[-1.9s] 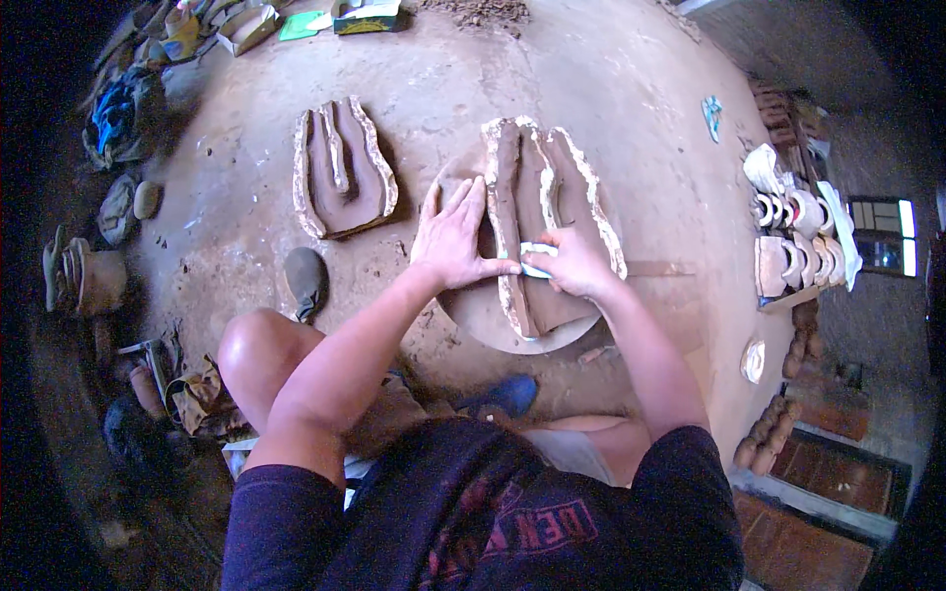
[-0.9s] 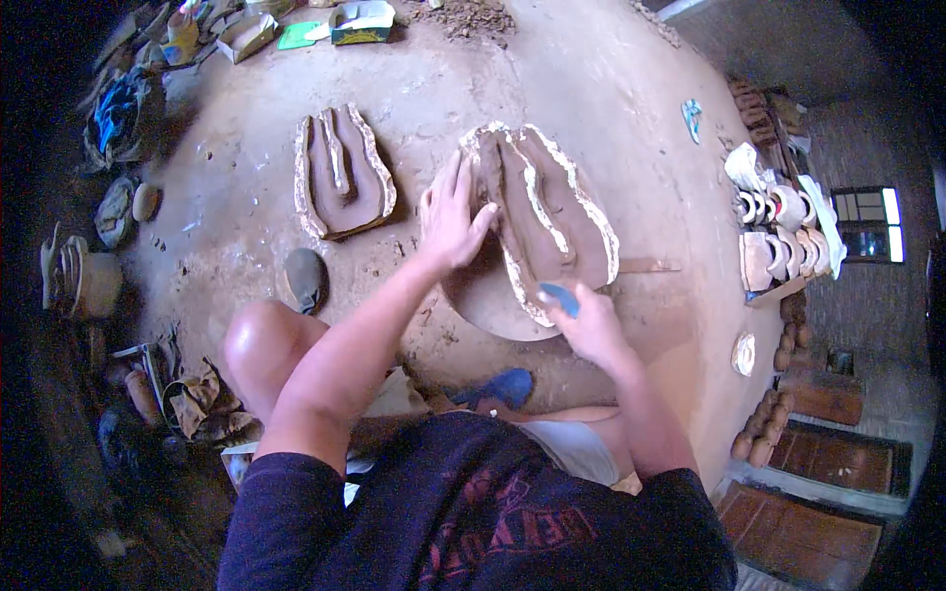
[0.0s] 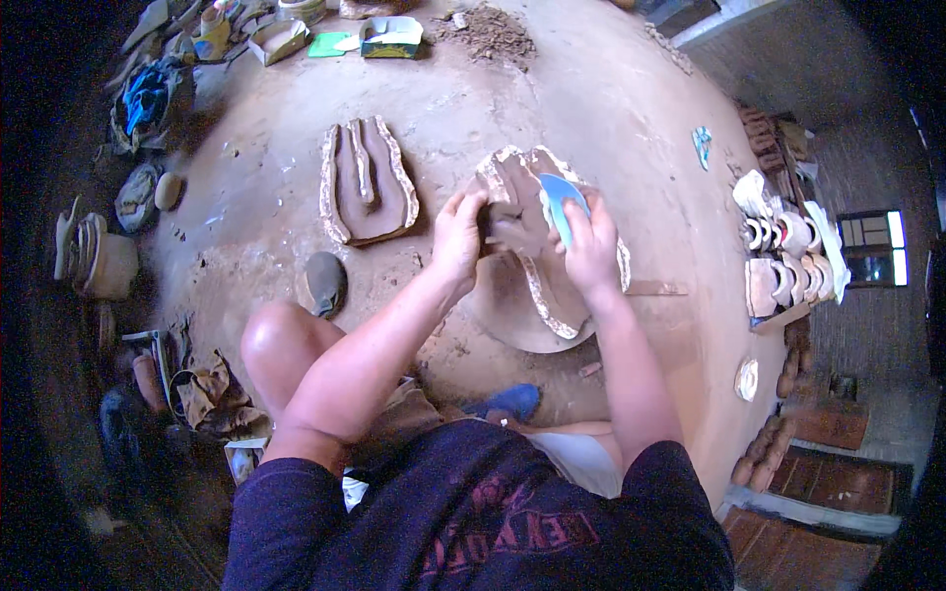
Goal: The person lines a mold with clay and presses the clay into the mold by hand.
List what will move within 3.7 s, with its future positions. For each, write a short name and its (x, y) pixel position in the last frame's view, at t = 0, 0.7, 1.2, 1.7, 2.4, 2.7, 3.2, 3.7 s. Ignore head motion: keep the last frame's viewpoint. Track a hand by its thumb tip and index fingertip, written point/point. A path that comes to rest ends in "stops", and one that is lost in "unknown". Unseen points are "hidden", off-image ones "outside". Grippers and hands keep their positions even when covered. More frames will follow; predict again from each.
large clay-lined plaster mold: (550, 244) (549, 242) (552, 242) (555, 239) (574, 245) (574, 245) (584, 255) (549, 235)
blue plastic scraper: (563, 204) (511, 177) (522, 227) (525, 269) (580, 337) (536, 367) (559, 380) (559, 380)
strip of excess clay: (507, 236) (503, 299) (492, 294) (490, 281) (523, 250) (540, 344) hidden hidden
left hand: (485, 193)/(489, 198) (518, 265)/(495, 240) (509, 251)/(498, 224) (506, 240)/(495, 221) (541, 222)/(531, 195) (569, 333)/(563, 309) (542, 280)/(545, 238) (506, 237)/(486, 203)
right hand: (559, 209)/(552, 199) (518, 176)/(513, 168) (529, 219)/(522, 214) (537, 266)/(533, 260) (602, 349)/(602, 342) (579, 365)/(581, 359) (571, 399)/(562, 407) (686, 444)/(690, 450)

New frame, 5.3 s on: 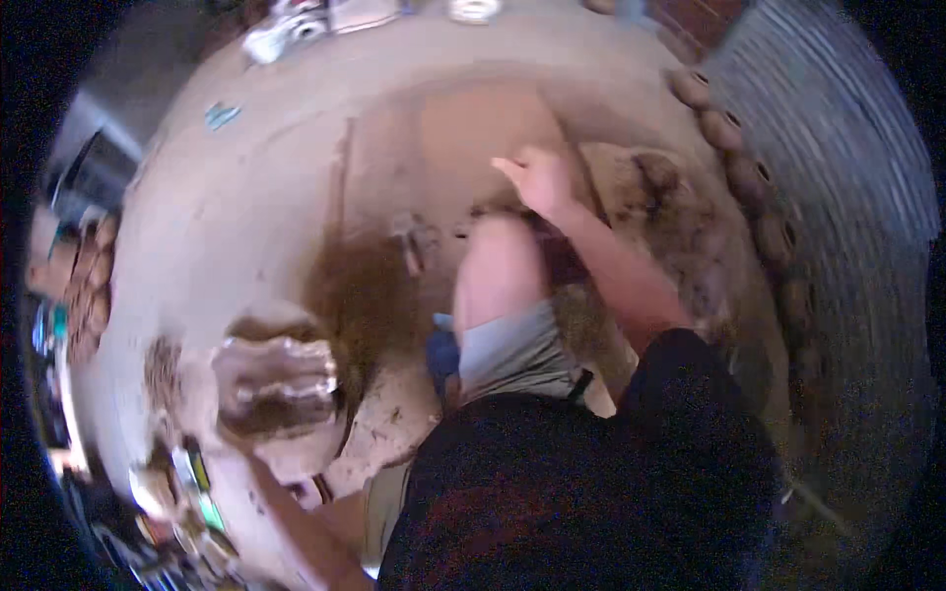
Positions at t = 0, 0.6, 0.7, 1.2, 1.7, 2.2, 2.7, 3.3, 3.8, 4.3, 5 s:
large clay-lined plaster mold: (275, 384) (276, 403) (273, 407) (276, 395) (279, 387) (274, 393) (266, 414) (269, 412) (269, 405) stops
left hand: (264, 366)/(275, 348) (232, 383)/(239, 372) (224, 397)/(231, 385) (219, 444)/(226, 429) (254, 444)/(247, 450) (282, 429)/(267, 441) (271, 433)/(254, 443) (271, 436)/(255, 447) (270, 433)/(252, 441) stops
right hand: (496, 163)/(509, 167) (682, 390)/(690, 393) (678, 387)/(686, 390) (684, 372)/(691, 372) (577, 229)/(581, 211) (242, 380)/(252, 370) (236, 414)/(239, 411) (261, 424)/(262, 415) (273, 413)/(278, 401) (293, 415)/(297, 403) (272, 410)/(266, 404)

